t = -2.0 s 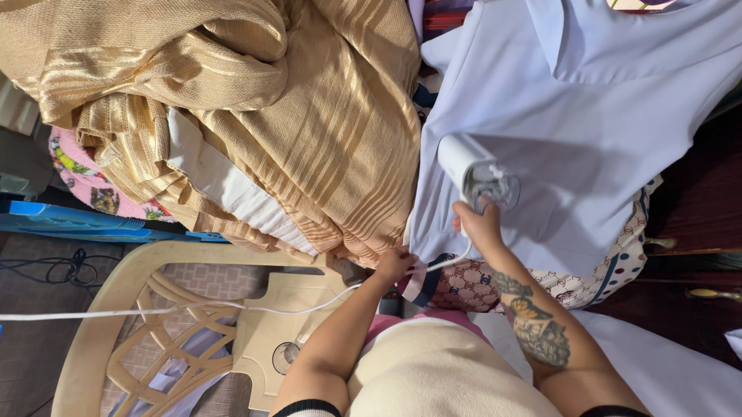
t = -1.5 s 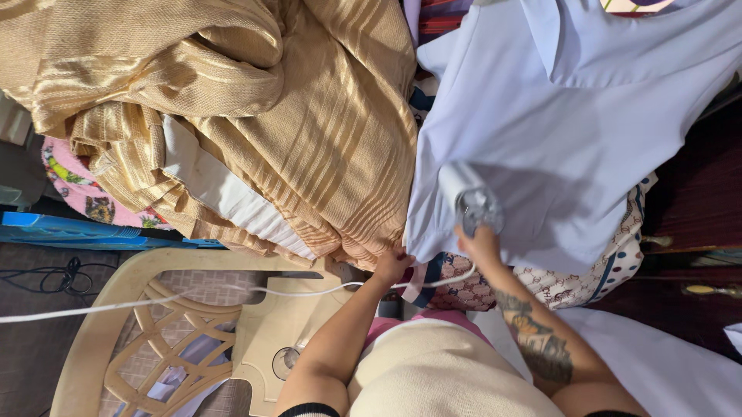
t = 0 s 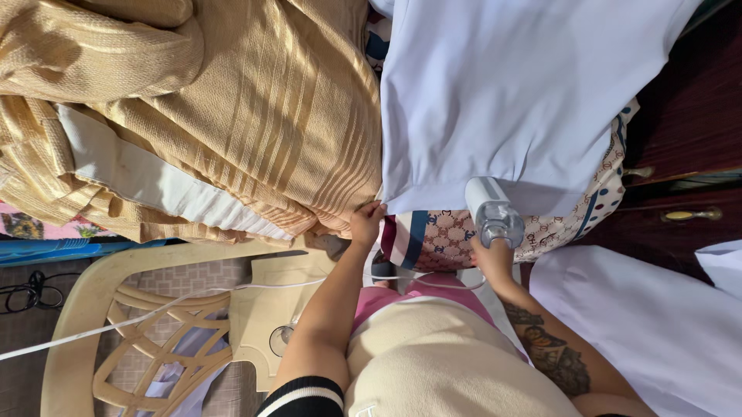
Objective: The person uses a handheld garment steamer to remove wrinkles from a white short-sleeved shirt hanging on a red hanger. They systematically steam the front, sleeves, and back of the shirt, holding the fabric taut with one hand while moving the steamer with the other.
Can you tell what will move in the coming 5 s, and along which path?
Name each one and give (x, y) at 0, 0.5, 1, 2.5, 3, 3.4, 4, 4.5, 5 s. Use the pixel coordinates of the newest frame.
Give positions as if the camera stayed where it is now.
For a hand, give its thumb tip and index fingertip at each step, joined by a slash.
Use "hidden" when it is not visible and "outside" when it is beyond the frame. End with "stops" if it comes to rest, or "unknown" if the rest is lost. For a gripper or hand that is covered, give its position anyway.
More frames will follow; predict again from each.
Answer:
white handheld garment steamer: (494, 213) (465, 217) (434, 220) (437, 209) (516, 211) (498, 217) (530, 222) (587, 228) (584, 212)
white short-sleeved shirt: (516, 70) (512, 69) (517, 76) (510, 73) (501, 66) (492, 70) (490, 78) stops
left hand: (384, 207)/(380, 204) (385, 204)/(379, 201) (385, 199)/(380, 196) (398, 209)/(399, 218) (400, 196)/(401, 205) (417, 201)/(414, 207) (434, 212)/(436, 214) (433, 208)/(436, 208) (467, 212)/(469, 214)
right hand: (471, 240)/(475, 242) (449, 246)/(453, 250) (422, 248)/(426, 255) (426, 237)/(432, 240) (495, 237)/(499, 242) (488, 245)/(493, 248) (515, 253)/(518, 258) (566, 252)/(568, 258) (565, 241)/(565, 246)

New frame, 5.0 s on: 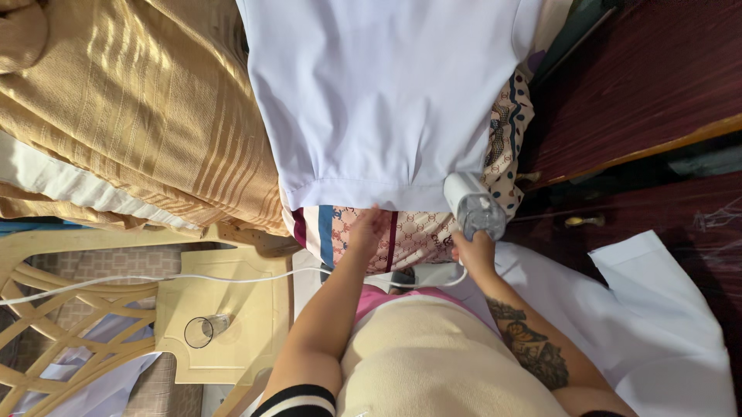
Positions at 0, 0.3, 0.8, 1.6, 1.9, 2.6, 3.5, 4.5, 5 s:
white handheld garment steamer: (473, 205) (484, 180) (483, 149) (454, 176) (445, 170) (432, 203) (369, 167) (379, 210) (356, 207)
white short-sleeved shirt: (386, 73) (388, 84) (390, 84) (394, 80) (391, 81) (399, 81) (408, 74) (414, 77) (414, 80)
left hand: (374, 205)/(378, 208) (421, 209)/(425, 213) (419, 213)/(421, 219) (412, 208)/(414, 217) (412, 208)/(413, 214) (335, 196)/(337, 202) (299, 201)/(289, 203) (296, 204)/(302, 204) (297, 215)/(296, 212)
right hand: (456, 233)/(458, 238) (461, 210)/(462, 213) (463, 183)/(466, 182) (440, 208)/(445, 213) (431, 203)/(437, 204) (415, 232)/(422, 239) (361, 200)/(368, 195) (362, 236)/(371, 236) (340, 234)/(349, 232)

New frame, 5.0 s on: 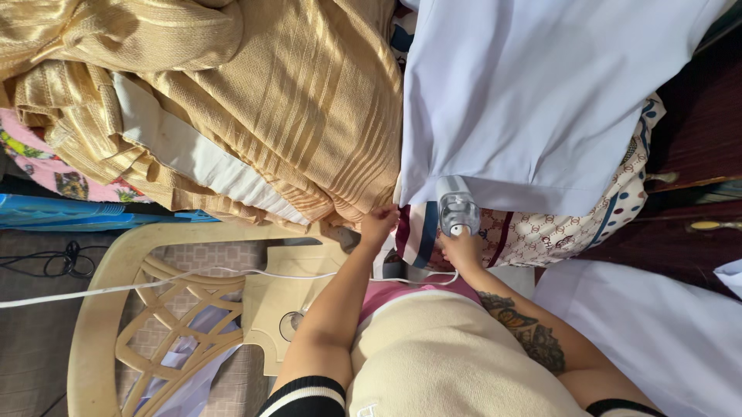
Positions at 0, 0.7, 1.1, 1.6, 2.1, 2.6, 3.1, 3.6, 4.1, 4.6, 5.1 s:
white handheld garment steamer: (457, 207) (485, 199) (515, 202) (507, 210) (552, 222) (607, 220) (589, 186) (613, 149) (661, 128) (632, 125) (536, 172)
white short-sleeved shirt: (537, 76) (537, 67) (535, 70) (521, 66) (519, 72) (506, 73) (502, 78) (508, 74) (512, 74) (513, 75) (520, 70)
left hand: (396, 213)/(393, 209) (412, 197)/(402, 205) (408, 190)/(398, 199) (449, 192)/(446, 200) (469, 201)/(468, 206) (471, 200)/(470, 206) (501, 209)/(502, 213) (526, 214)/(523, 219) (531, 213)/(527, 219) (476, 204)/(476, 206) (469, 205)/(468, 209)
right hand: (439, 235)/(446, 233) (465, 224)/(472, 221) (497, 232)/(505, 229) (494, 238)/(501, 242) (536, 249)/(542, 252) (577, 245)/(577, 253) (568, 217)/(570, 220) (586, 186)/(588, 185) (618, 168)/(619, 165) (596, 163)/(597, 162) (520, 207)/(522, 202)

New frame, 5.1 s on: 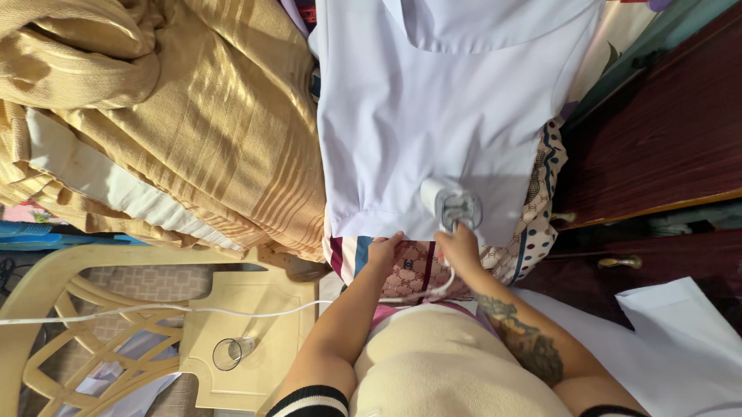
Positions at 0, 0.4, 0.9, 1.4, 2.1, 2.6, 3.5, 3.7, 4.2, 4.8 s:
white handheld garment steamer: (451, 204) (423, 217) (389, 205) (377, 181) (368, 191) (374, 153) (370, 194) (381, 129) (376, 198) (378, 200)
white short-sleeved shirt: (441, 114) (440, 114) (446, 112) (455, 107) (451, 106) (460, 112) (464, 115) (466, 107) (463, 121) (450, 115)
left hand: (400, 232)/(400, 236) (381, 228)/(381, 232) (362, 228)/(352, 235) (345, 223)/(333, 221) (347, 217)/(337, 216) (366, 240)/(361, 239) (365, 239)/(359, 235) (366, 241)/(360, 235) (357, 237)/(356, 230) (352, 228)/(357, 224)
right hand: (437, 236)/(441, 230) (416, 243)/(421, 238) (383, 237)/(386, 224) (368, 213)/(373, 203) (359, 224)/(363, 221) (364, 192)/(368, 187) (366, 225)/(369, 223) (368, 169)/(372, 162) (373, 230)/(377, 225) (371, 234)/(376, 232)

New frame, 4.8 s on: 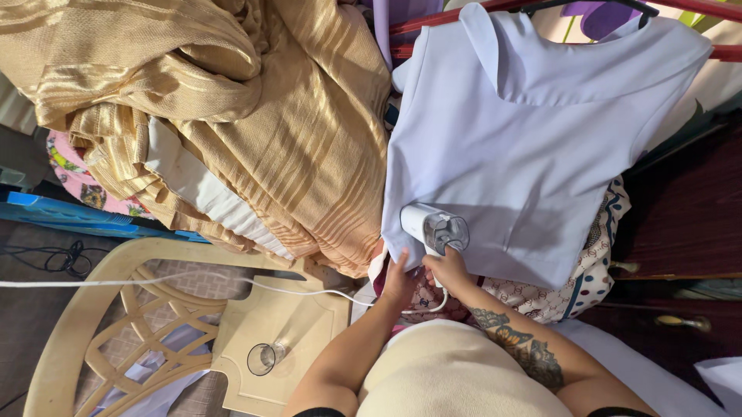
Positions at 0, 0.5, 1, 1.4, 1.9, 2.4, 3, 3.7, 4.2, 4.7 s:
white handheld garment steamer: (435, 228) (436, 236) (441, 204) (454, 183) (448, 199) (443, 215) (459, 225) (458, 237) (469, 217) (469, 236)
white short-sleeved shirt: (516, 153) (505, 146) (514, 158) (516, 157) (512, 158) (513, 160) (516, 162) (508, 153) (504, 151) (503, 161)
left hand: (406, 252)/(409, 248) (414, 255)/(415, 264) (416, 269)/(414, 274) (415, 270)/(413, 275) (415, 271)/(413, 276) (414, 270)/(410, 270) (413, 267)/(411, 267) (439, 258)/(440, 262) (430, 255)/(429, 265) (441, 264)/(436, 269)
right hand: (425, 261)/(429, 259) (430, 265)/(432, 261) (429, 233)/(433, 241) (438, 217)/(440, 220) (436, 232)/(439, 236) (440, 250)/(441, 246) (447, 251)/(450, 256) (447, 263)/(451, 270) (453, 246)/(457, 252) (453, 260)/(457, 270)

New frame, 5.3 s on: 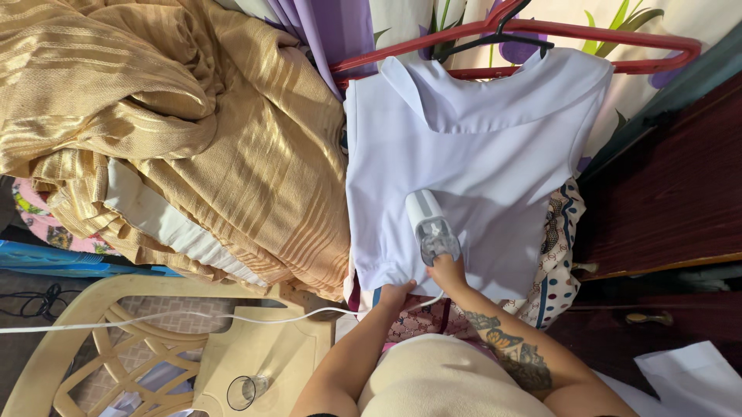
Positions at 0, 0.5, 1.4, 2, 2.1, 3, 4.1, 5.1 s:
white handheld garment steamer: (432, 228) (426, 228) (456, 241) (468, 254) (469, 257) (506, 181) (530, 193) (505, 151)
white short-sleeved shirt: (460, 174) (463, 171) (455, 167) (448, 165) (448, 165) (448, 171) (440, 164) (459, 158)
left hand: (415, 279)/(399, 264) (415, 274)/(406, 270) (420, 268)/(422, 264) (440, 284)/(443, 289) (446, 281)/(448, 289) (447, 297)/(446, 303) (446, 285)/(445, 291) (376, 19)/(364, 14)
right hand: (424, 262)/(428, 256) (427, 261)/(424, 255) (442, 266)/(446, 273) (450, 280)/(456, 287) (451, 282)/(457, 290) (479, 213)/(480, 225) (506, 223)/(509, 231) (469, 180)/(471, 184)

